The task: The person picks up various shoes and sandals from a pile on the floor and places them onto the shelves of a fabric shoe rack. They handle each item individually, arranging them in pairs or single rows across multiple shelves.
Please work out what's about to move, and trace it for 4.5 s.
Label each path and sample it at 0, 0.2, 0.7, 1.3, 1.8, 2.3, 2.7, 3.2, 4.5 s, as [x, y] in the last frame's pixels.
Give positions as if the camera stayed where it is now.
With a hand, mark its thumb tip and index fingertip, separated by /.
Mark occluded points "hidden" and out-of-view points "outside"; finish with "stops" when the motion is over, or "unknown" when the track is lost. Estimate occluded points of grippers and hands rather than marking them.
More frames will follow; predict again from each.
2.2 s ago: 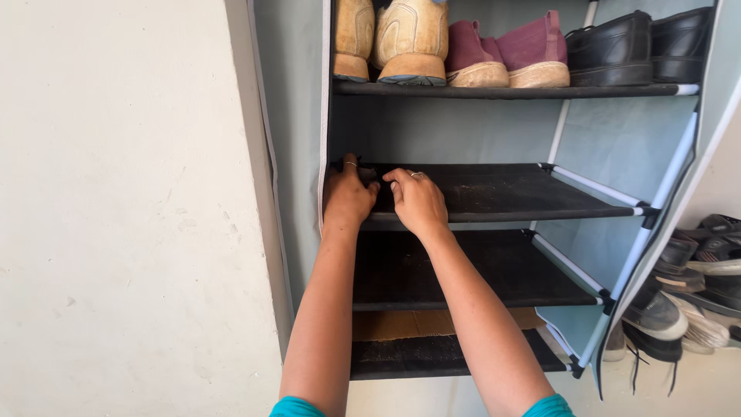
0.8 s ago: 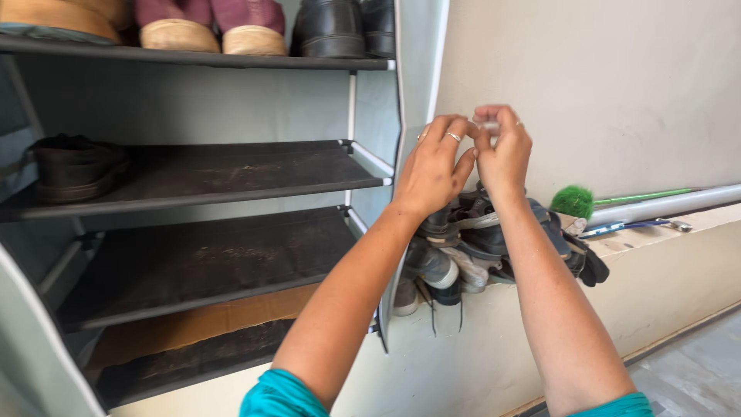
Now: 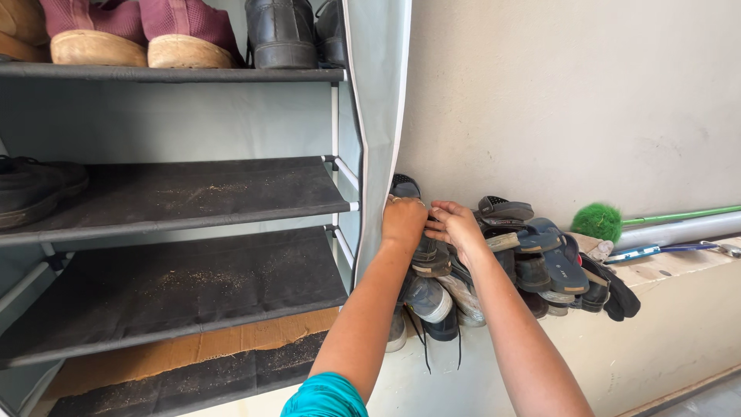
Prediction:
dark grey flip-flop: [408, 199] [410, 197] [468, 178] [442, 221] [244, 393] outside [320, 350] [331, 319] [325, 329]
left hand: [414, 214]/[411, 209] [416, 209]/[413, 203] [463, 234]/[463, 209] [426, 380]/[442, 332] outside outside outside [327, 362]/[328, 355] [348, 345]/[351, 336]
right hand: [436, 208]/[432, 204] [441, 202]/[434, 201] [474, 198]/[474, 202] [474, 261]/[475, 244] [309, 398]/[327, 365] [312, 405]/[330, 383] [339, 372]/[356, 353] [351, 347]/[352, 327] [372, 321]/[360, 313]

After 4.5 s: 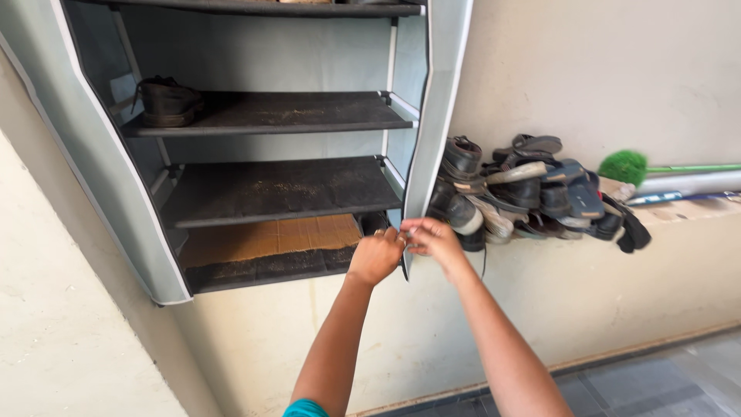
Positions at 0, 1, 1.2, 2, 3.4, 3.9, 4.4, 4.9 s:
dark grey flip-flop: [536, 145] [536, 145] [536, 145] [527, 139] [491, 162] [407, 218] [350, 282] [342, 257]
left hand: [395, 247]/[397, 241] [508, 164]/[506, 161] [509, 165]/[508, 160] [504, 177]/[504, 170] [462, 191]/[453, 168] [384, 226]/[383, 208] [333, 295]/[329, 285] [334, 270]/[325, 269]
right hand: [414, 230]/[404, 226] [547, 177]/[550, 165] [548, 172]/[555, 159] [521, 166]/[529, 155] [504, 177]/[514, 166] [423, 210]/[435, 207] [367, 265]/[379, 264] [353, 298]/[349, 252]

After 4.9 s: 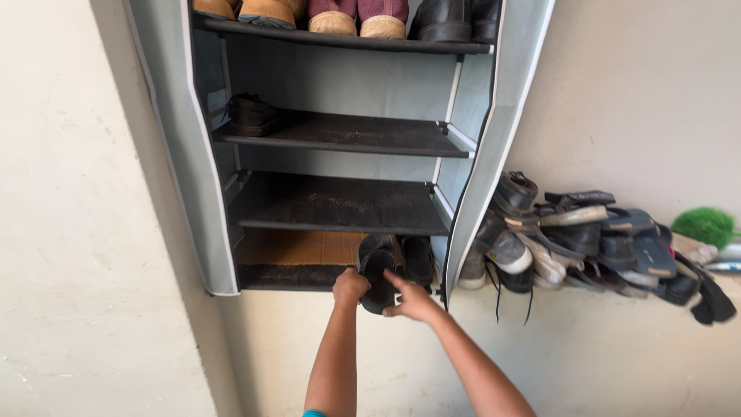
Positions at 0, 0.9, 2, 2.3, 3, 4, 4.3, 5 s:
dark grey flip-flop: [379, 272] [384, 266] [396, 261] stops
black lace-up shoe: [516, 192] [516, 192] [516, 192] [516, 192] [494, 191] [521, 187] [524, 199] [483, 166]
left hand: [368, 285]/[359, 282] [372, 270]/[365, 266] [415, 224]/[418, 229] [478, 196]/[484, 196] [501, 212]/[499, 188] [518, 220]/[516, 196] [519, 227]/[511, 206] [450, 212]/[439, 188]
right hand: [383, 315]/[385, 269] [390, 288]/[386, 277] [461, 232]/[452, 222] [509, 210]/[511, 197] [504, 218]/[524, 190] [520, 186]/[521, 178] [526, 200]/[525, 197] [517, 142]/[520, 144]

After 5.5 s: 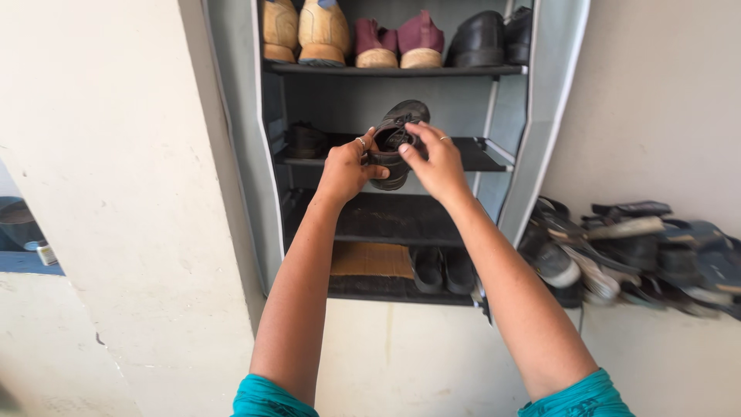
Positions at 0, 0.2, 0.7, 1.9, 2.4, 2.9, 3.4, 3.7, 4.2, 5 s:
black lace-up shoe: [306, 140] [306, 140] [306, 140] [292, 142] [293, 139] [296, 139] [295, 140] [291, 137] [287, 136] [282, 134]
black lace-up shoe: [396, 142] [380, 133] [348, 119] [324, 147] [323, 149] [324, 150] [321, 150] [322, 148] [317, 144] [310, 138]
left hand: [386, 176]/[376, 158] [373, 161]/[361, 142] [350, 146]/[337, 127] [289, 145]/[279, 129] [301, 156]/[279, 117] [301, 154]/[282, 119] [302, 151]/[286, 120] [305, 149]/[292, 124] [329, 152]/[319, 123] [499, 172]/[519, 146]
right hand: [402, 146]/[409, 123] [376, 154]/[384, 126] [353, 142]/[355, 121] [323, 152]/[336, 142] [317, 159]/[333, 139] [316, 153]/[333, 136] [330, 163]/[329, 129] [336, 160]/[341, 124] [373, 146]/[372, 123] [541, 145]/[536, 130]

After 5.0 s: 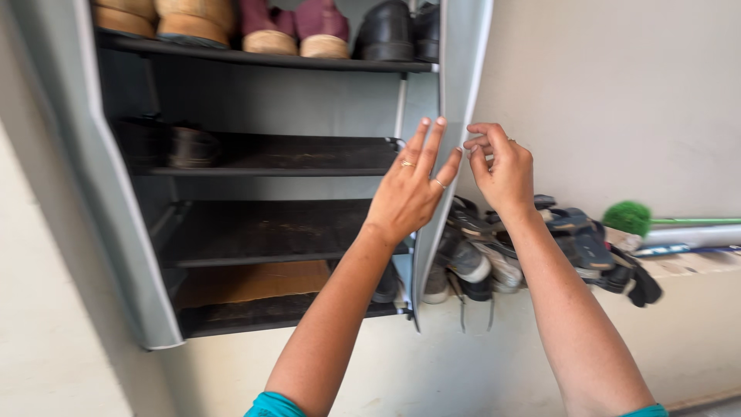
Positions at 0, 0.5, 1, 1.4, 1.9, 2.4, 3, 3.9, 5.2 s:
black sandal with white lettering: [468, 221] [464, 219] [462, 218] [460, 221] [461, 208] [481, 204] [473, 234] [311, 322] [311, 286]
left hand: [436, 177]/[456, 147] [480, 208]/[490, 187] [473, 243]/[466, 224] [468, 243]/[466, 231] [471, 237]/[471, 226] [483, 241]/[487, 227] [464, 277]/[470, 263] [313, 360]/[317, 351] [312, 322]/[314, 312]
right hand: [477, 145]/[471, 129] [518, 191]/[520, 182] [487, 231]/[487, 238] [481, 228]/[477, 236] [487, 225]/[478, 232] [499, 222]/[492, 233] [494, 250]/[490, 256] [348, 317]/[351, 334] [328, 320]/[323, 305]

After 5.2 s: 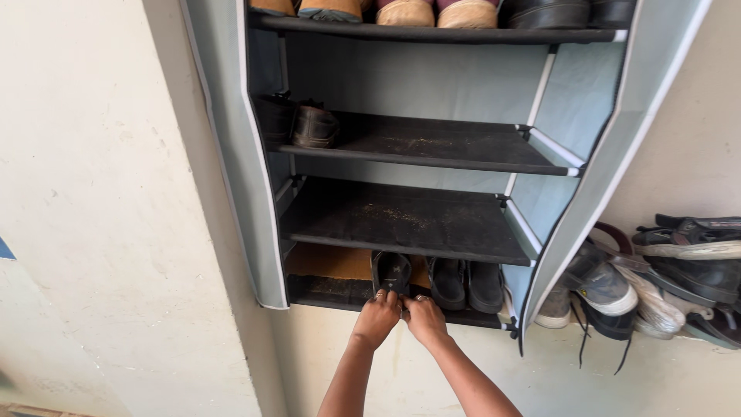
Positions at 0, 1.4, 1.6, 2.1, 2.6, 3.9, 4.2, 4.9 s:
black sandal with white lettering: [391, 276] [368, 274] stops
navy blue flip-flop: outside outside outside outside outside [735, 285] [730, 278] [731, 273]
left hand: [388, 313]/[391, 303] [406, 296]/[410, 287] [436, 294]/[438, 289] [513, 308]/[516, 308] [593, 292]/[594, 287] [602, 260]/[613, 255] [617, 269]/[629, 263] [695, 257]/[709, 241]
right hand: [405, 314]/[401, 297] [424, 299]/[421, 276] [457, 290]/[453, 276] [542, 291]/[538, 280] [637, 283]/[633, 273] [705, 316]/[736, 296] [705, 314]/[725, 286] [710, 304]/[722, 286]

